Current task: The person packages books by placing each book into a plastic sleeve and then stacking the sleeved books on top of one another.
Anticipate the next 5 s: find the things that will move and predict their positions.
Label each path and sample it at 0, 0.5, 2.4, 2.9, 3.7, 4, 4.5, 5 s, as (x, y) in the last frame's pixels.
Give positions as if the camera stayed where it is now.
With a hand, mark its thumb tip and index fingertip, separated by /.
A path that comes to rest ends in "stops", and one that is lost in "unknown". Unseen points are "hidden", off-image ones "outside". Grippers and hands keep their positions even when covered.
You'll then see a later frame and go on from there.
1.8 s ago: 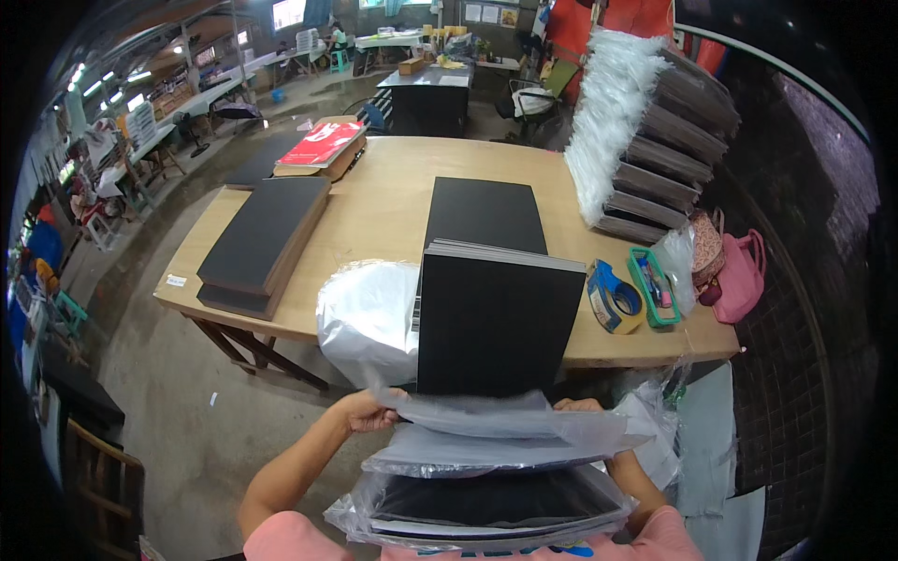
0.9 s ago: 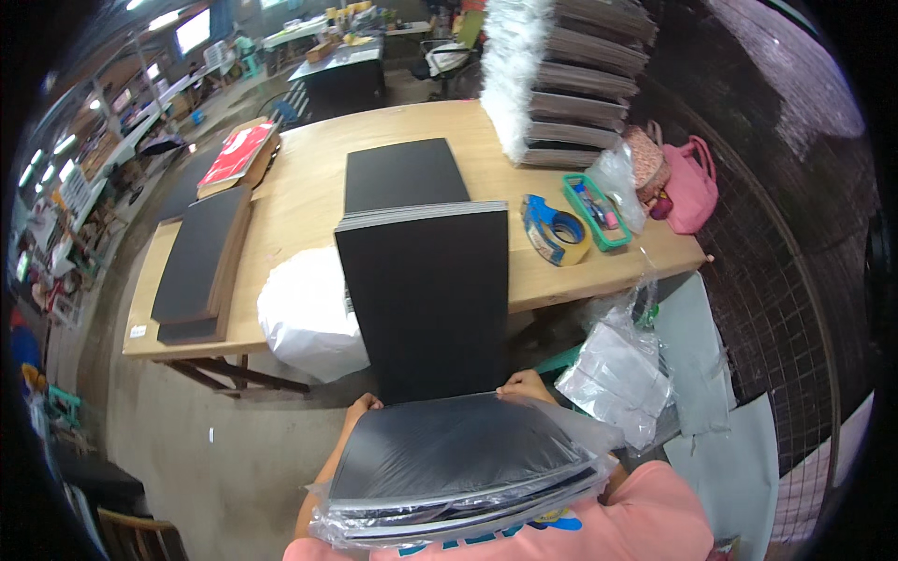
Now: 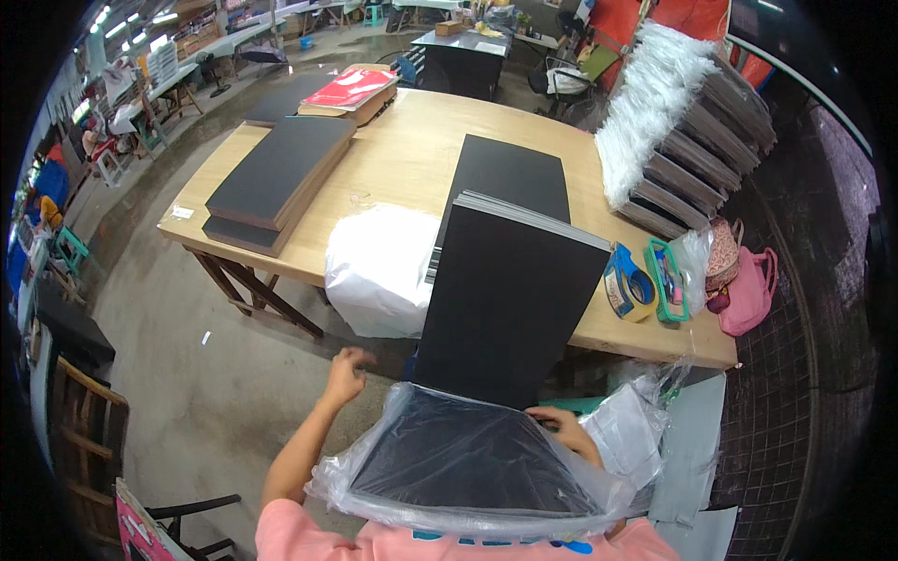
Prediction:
stack of black and white boards: (505, 303) (510, 286) (500, 267) stops
clear plastic sleeve: hidden hidden (398, 207) (459, 293) (553, 263) (523, 311) (479, 431) (483, 432)
black and white board: hidden hidden hidden hidden (534, 298) (511, 348) (479, 434) (484, 433)
left hand: (370, 376)/(370, 351) (442, 358)/(431, 329) (408, 235)/(410, 254) (365, 378)/(385, 375) (425, 276)/(452, 247) (429, 296)/(437, 306) (404, 369)/(405, 378) (363, 227)/(355, 221)
right hand: (538, 428)/(533, 409) (528, 359)/(542, 341) (409, 210)/(409, 208) (567, 350)/(546, 368) (629, 296)/(625, 278) (613, 346)/(602, 350) (542, 406)/(540, 406) (541, 399)/(553, 399)

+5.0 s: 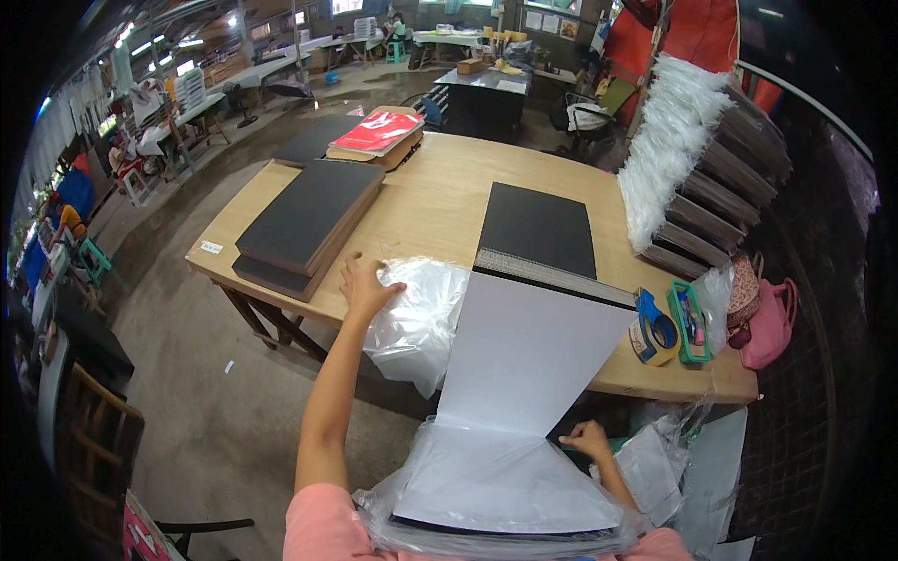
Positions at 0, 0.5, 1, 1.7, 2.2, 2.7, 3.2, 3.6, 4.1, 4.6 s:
clear plastic sleeve: (417, 316) (427, 297) (413, 283) (361, 344) (464, 432) (562, 342) (519, 405) (499, 474) stops
black and white board: hidden hidden hidden hidden hidden (537, 371) (516, 410) (499, 474) stops
left hand: (386, 278)/(378, 272) (425, 257)/(414, 248) (423, 260)/(428, 281) (319, 338)/(344, 342) (380, 422)/(411, 421) (463, 317)/(476, 297) (431, 375)/(436, 380) (423, 404)/(416, 410) (400, 278)/(397, 270) (423, 249)/(417, 240)
right hand: (561, 441)/(573, 440) (453, 256)/(443, 240) (427, 243)/(424, 237) (420, 364)/(410, 374) (625, 481)/(590, 498) (648, 335)/(646, 328) (595, 419)/(591, 422) (557, 444)/(555, 444) (558, 441)/(569, 439) (485, 255)/(481, 233)

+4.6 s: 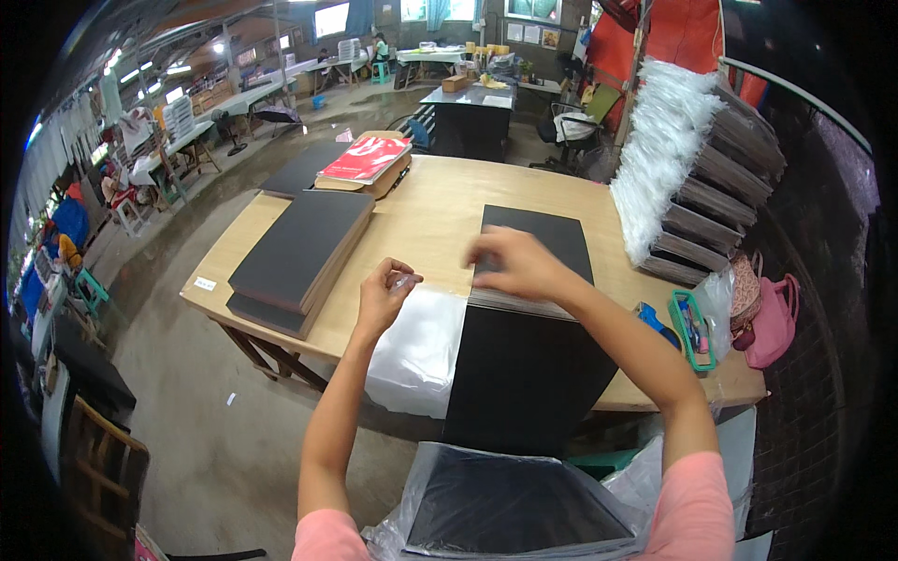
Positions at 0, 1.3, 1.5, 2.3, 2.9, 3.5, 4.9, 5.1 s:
clear plastic sleeve: (418, 337) (469, 485) (524, 468) (570, 410) (574, 403) (509, 482) (507, 498) (507, 498)
black and white board: hidden hidden hidden (562, 435) (563, 440) (508, 479) (507, 498) (507, 498)
left hand: (416, 284)/(408, 274) (381, 487)/(426, 478) (406, 435)/(420, 425) (442, 388)/(478, 354) (460, 388)/(465, 388) (427, 441)/(432, 451) (406, 291)/(395, 270) (413, 292)/(402, 271)
right hand: (479, 289)/(474, 267) (610, 465)/(592, 482) (662, 472)/(641, 482) (645, 394)/(643, 374) (638, 399)/(633, 385) (566, 464)/(565, 468) (433, 279)/(431, 265) (427, 288)/(422, 276)

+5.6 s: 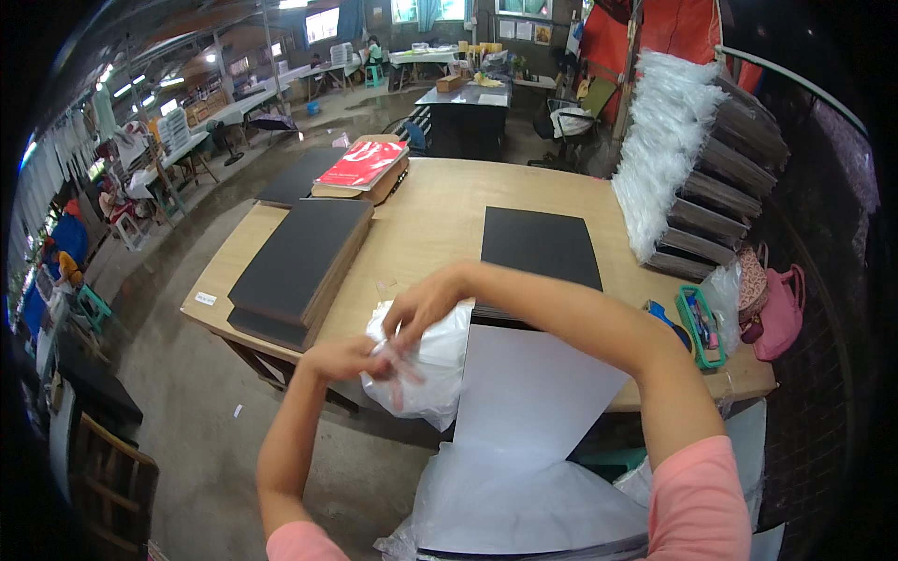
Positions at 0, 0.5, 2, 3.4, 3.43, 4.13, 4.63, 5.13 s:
clear plastic sleeve: (410, 365) (472, 488) (530, 441) (531, 516) stops
black and white board: hidden hidden (529, 447) (531, 517) stops
clear plastic sleeve: hidden hidden hidden (431, 351) (431, 350) (426, 338) (431, 327) (458, 419)
left hand: (389, 365)/(391, 379) (389, 524)/(422, 501) (436, 423)/(444, 426) (413, 301)/(406, 284) (417, 299)/(413, 284) (431, 291)/(416, 271) (437, 299)/(450, 319) (305, 446)/(351, 424)
right hand: (405, 358)/(405, 357) (621, 510)/(615, 516) (622, 447)/(619, 450) (459, 295)/(451, 276) (452, 294)/(441, 273) (444, 302)/(442, 290) (438, 277)/(438, 272) (581, 439)/(564, 449)

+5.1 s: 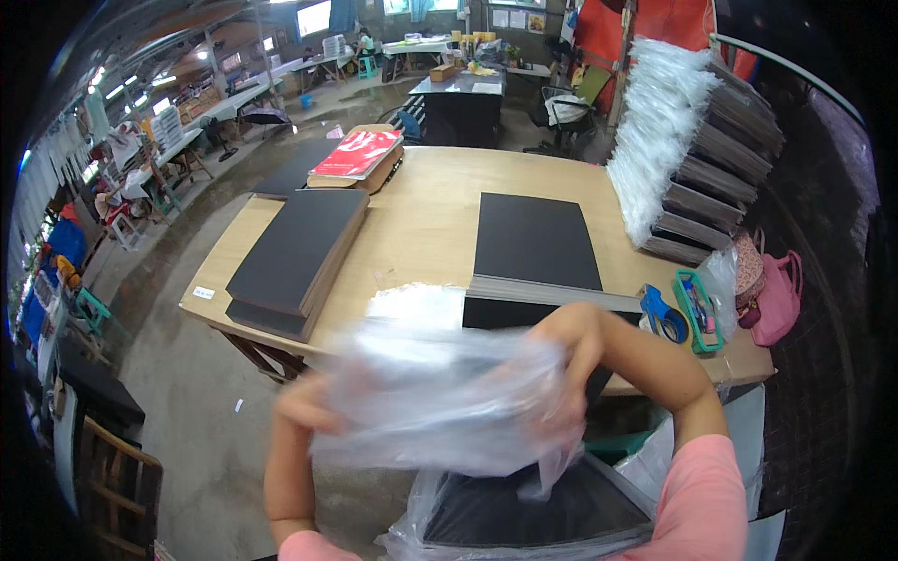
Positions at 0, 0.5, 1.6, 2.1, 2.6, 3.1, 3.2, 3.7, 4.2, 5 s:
stack of black and white boards: (533, 306) (533, 306) (533, 306) (533, 306) (558, 358) (541, 369) (531, 375) stops
clear plastic sleeve: (449, 400) (611, 471) (552, 479) (539, 477) (535, 502) stops
clear plastic sleeve: hidden hidden hidden hidden hidden hidden hidden (411, 355) (417, 331) (496, 447)
left hand: (301, 435)/(347, 411) (441, 374)/(430, 378) (453, 422)/(460, 423) (451, 440)/(449, 448) (470, 429)/(459, 404) (459, 443)/(451, 421) (419, 425)/(414, 416) (397, 303)/(388, 294) (405, 288)/(413, 291) (305, 396)/(360, 400)
right hand: (576, 420)/(559, 431) (663, 420)/(645, 413) (639, 433)/(628, 435) (583, 445)/(579, 441) (586, 423)/(583, 424) (567, 450)/(575, 425) (589, 454)/(593, 433) (466, 299)/(465, 283) (431, 269)/(425, 272) (653, 477)/(629, 487)

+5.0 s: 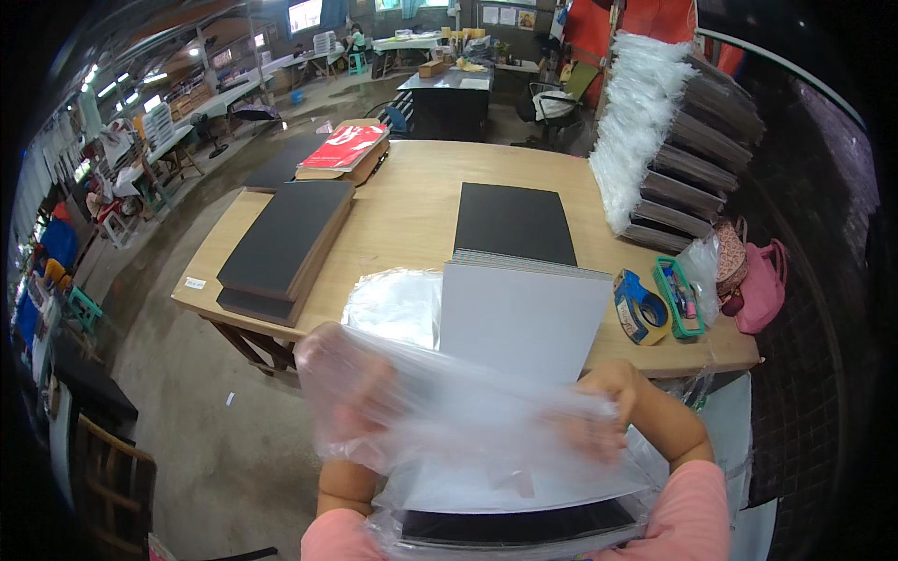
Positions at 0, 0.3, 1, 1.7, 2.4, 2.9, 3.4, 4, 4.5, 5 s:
clear plastic sleeve: (452, 407) (446, 395) (520, 324) (495, 476) stops
black and white board: hidden hidden (506, 366) (494, 473) stops
clear plastic sleeve: hidden hidden hidden hidden (395, 324) (391, 310) (421, 396) (514, 340) (523, 360) (504, 455)
black and white board: hidden hidden hidden hidden hidden hidden hidden (505, 382) (514, 388) (497, 448)
left hand: (279, 363)/(326, 360) (255, 352)/(378, 288) (440, 322)/(432, 319) (413, 430)/(414, 434) (364, 259)/(361, 268) (384, 265)/(401, 290) (329, 430)/(362, 429) (428, 312)/(419, 297) (436, 351)/(445, 351) (426, 426)/(429, 435)
right hand: (620, 448)/(597, 459) (583, 441)/(566, 447) (620, 307)/(617, 306) (549, 441)/(548, 441) (494, 350)/(504, 337) (403, 274)/(400, 268) (547, 423)/(531, 432) (599, 338)/(600, 338) (624, 343)/(617, 341) (563, 444)/(562, 445)

